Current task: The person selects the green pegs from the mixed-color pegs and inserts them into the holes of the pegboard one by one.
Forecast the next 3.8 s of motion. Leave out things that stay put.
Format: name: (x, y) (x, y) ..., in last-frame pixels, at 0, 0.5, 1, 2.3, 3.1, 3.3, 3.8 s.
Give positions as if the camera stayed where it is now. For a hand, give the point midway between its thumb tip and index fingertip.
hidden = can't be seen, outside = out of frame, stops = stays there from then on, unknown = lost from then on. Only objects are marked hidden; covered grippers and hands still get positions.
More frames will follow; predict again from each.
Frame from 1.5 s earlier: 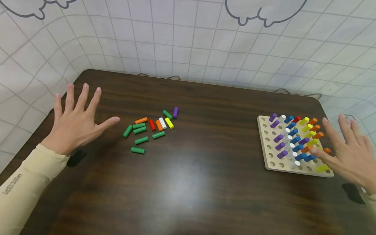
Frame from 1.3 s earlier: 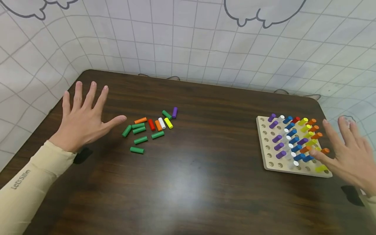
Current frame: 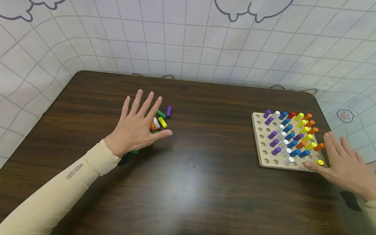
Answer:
wooden pegboard with colored pegs: (286, 141) (286, 141) (285, 140) (264, 141) (252, 141) (248, 141) (243, 141)
right hand: (311, 145) (306, 149) (306, 150) (285, 152) (272, 151) (269, 152) (264, 149)

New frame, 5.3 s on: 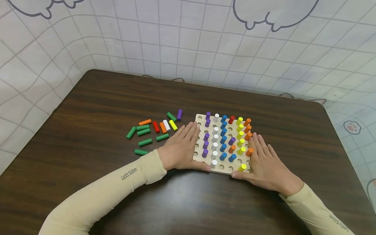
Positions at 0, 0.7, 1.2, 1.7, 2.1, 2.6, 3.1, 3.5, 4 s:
green peg: (131, 133) (131, 133) (131, 133) (131, 133) (131, 133) (131, 132) (131, 130) (128, 129) (127, 121)

